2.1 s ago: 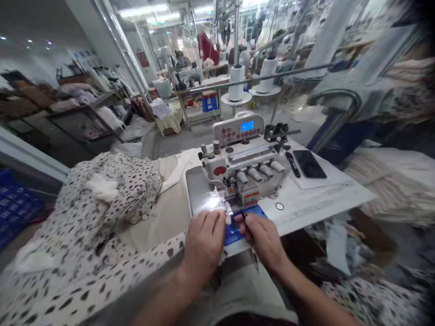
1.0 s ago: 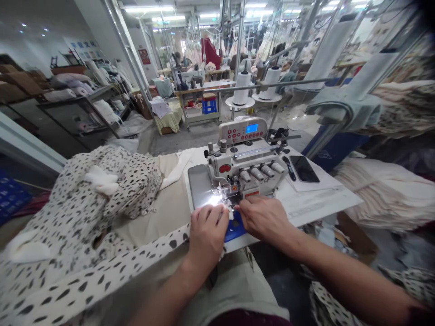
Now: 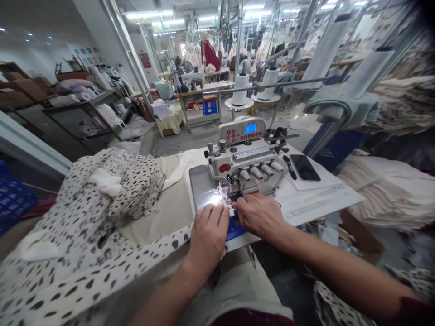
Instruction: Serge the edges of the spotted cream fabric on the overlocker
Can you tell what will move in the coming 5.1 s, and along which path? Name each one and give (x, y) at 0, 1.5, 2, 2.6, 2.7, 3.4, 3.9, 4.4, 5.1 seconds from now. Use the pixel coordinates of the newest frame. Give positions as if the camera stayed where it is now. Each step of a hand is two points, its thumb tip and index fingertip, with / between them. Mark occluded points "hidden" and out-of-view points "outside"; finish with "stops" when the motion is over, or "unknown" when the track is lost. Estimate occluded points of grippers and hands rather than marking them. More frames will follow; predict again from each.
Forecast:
spotted cream fabric strip: (160, 250) (197, 221) (192, 238) (227, 230) (220, 231) (153, 266) (147, 267) (148, 264) (233, 241)
black thread snips: (235, 206) (249, 214) (244, 227) (257, 217) (247, 223) (218, 246) (224, 243) (228, 241) (293, 190)
left hand: (225, 221)/(229, 209) (211, 197)/(212, 190) (209, 212)/(205, 198) (234, 229)/(243, 225) (202, 219)/(213, 214) (75, 254)/(89, 245) (11, 192)/(10, 197) unknown
right hand: (237, 203)/(243, 208) (252, 213)/(243, 214) (233, 229)/(238, 228) (242, 217)/(244, 214) (237, 224)/(237, 220) (211, 250)/(210, 241) (215, 245)/(213, 244) (219, 241)/(213, 239) (278, 195)/(277, 193)

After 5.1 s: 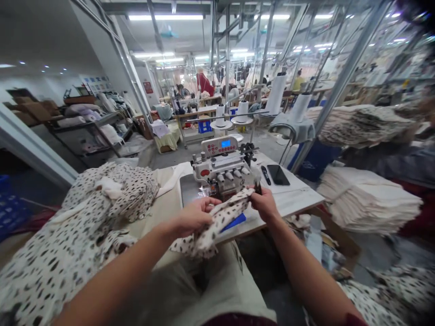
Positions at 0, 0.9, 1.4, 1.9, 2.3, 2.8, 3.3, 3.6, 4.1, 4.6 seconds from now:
spotted cream fabric strip: (211, 228) (199, 234) (197, 233) (189, 241) (183, 238) (180, 238) (152, 237) (174, 233) (183, 230) (184, 230)
black thread snips: (258, 188) (221, 226) (228, 211) (209, 222) (206, 227) (204, 231) (218, 233) (198, 226) (208, 211) (210, 218)
left hand: (214, 226)/(223, 207) (212, 238)/(210, 226) (205, 252)/(212, 248) (188, 233)/(188, 234) (191, 237)/(194, 238) (186, 233)/(189, 237) (110, 237)/(109, 238) (179, 219)/(182, 219) (189, 218)/(190, 209) (191, 222)/(191, 218)
right hand: (247, 193)/(248, 192) (210, 237)/(206, 220) (224, 219)/(221, 220) (202, 234)/(200, 233) (194, 236)/(201, 237) (195, 234)/(198, 233) (215, 231)/(209, 226) (185, 232)/(188, 221) (194, 217)/(196, 220) (201, 220)/(204, 221)

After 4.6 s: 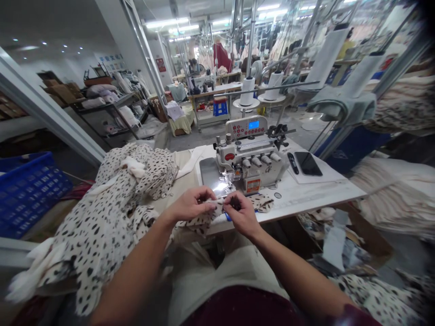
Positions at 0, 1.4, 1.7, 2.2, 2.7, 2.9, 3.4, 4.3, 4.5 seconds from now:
spotted cream fabric strip: (207, 213) (208, 215) (212, 211) (216, 205) (212, 205) (212, 203) (210, 205) (204, 202) (203, 201)
black thread snips: (234, 204) (233, 201) (238, 201) (241, 197) (244, 194) (241, 191) (238, 192) (237, 185) (238, 185)
left hand: (214, 206)/(214, 202) (217, 202)/(213, 202) (224, 200)/(219, 195) (228, 187)/(227, 190) (231, 200)/(235, 193) (230, 199)/(236, 195) (232, 199)/(235, 197) (234, 203)/(235, 188) (234, 203)/(235, 186)
right hand: (224, 205)/(228, 206) (219, 205)/(226, 210) (226, 203)/(229, 209) (233, 193)/(235, 203) (246, 190)/(243, 202) (245, 186)/(247, 198) (241, 190)/(246, 198) (238, 186)/(243, 193) (238, 185)/(242, 192)

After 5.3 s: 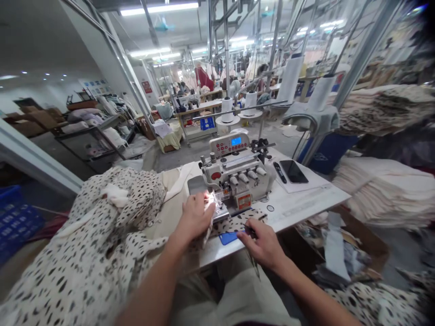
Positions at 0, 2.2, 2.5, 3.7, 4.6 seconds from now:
spotted cream fabric strip: (207, 226) (205, 235) (207, 243) (213, 225) (209, 231)
black thread snips: (250, 232) (257, 289) (232, 236) (232, 228) (227, 229)
left hand: (209, 204)/(208, 200) (201, 188)/(199, 179) (207, 207)/(204, 206) (199, 198)/(200, 199) (187, 194)/(191, 199)
right hand: (240, 230)/(247, 236) (248, 291)/(248, 291) (220, 239)/(220, 236) (221, 236)/(220, 236) (217, 236)/(222, 240)

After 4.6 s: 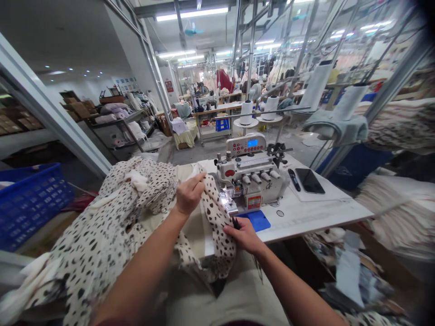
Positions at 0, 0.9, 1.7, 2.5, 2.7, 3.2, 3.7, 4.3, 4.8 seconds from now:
spotted cream fabric strip: (217, 222) (215, 248) (223, 235) (224, 233) (224, 232) (222, 225) (220, 221) (217, 208) (215, 204)
black thread snips: (235, 223) (236, 221) (245, 218) (245, 217) (245, 217) (245, 217) (245, 218) (245, 218) (242, 221)
left hand: (201, 185)/(204, 190) (225, 223)/(233, 216) (231, 221)/(234, 213) (236, 223)/(239, 216) (236, 224)/(239, 216) (236, 224)/(240, 216) (235, 224)/(239, 217) (233, 223)/(239, 215) (231, 217)/(236, 213)
right hand: (225, 228)/(229, 233) (226, 228)/(225, 226) (236, 217)/(231, 220) (236, 216)/(231, 218) (236, 216)/(230, 218) (236, 216)/(231, 219) (236, 216)/(230, 219) (235, 218)/(231, 218) (232, 227)/(229, 221)

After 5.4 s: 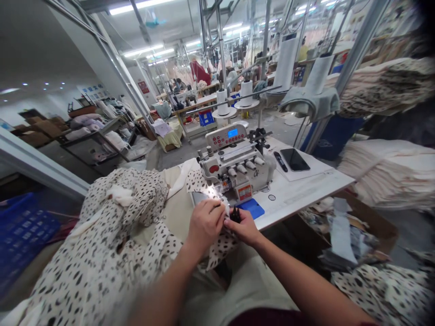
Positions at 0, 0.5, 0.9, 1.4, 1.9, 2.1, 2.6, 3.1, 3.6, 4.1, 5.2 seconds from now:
spotted cream fabric strip: (207, 208) (214, 219) (209, 213) (207, 203) (207, 202) (207, 202) (204, 198) (203, 198) (203, 199) (209, 210) (217, 226)
left hand: (222, 213)/(226, 208) (220, 211)/(222, 206) (221, 216)/(225, 208) (222, 216)/(225, 209) (221, 215)/(224, 210) (221, 214)/(224, 210) (222, 213)/(224, 211) (222, 211)/(223, 212) (221, 210)/(223, 210) (191, 241)/(189, 231) (218, 215)/(223, 210)
right hand: (224, 222)/(223, 219) (226, 215)/(226, 215) (224, 218)/(223, 217) (223, 217)/(223, 218) (224, 217)/(224, 218) (223, 217)/(224, 218) (222, 219)/(223, 221) (219, 224)/(222, 224) (220, 222)/(220, 221) (223, 218)/(227, 220) (222, 225)/(224, 227)

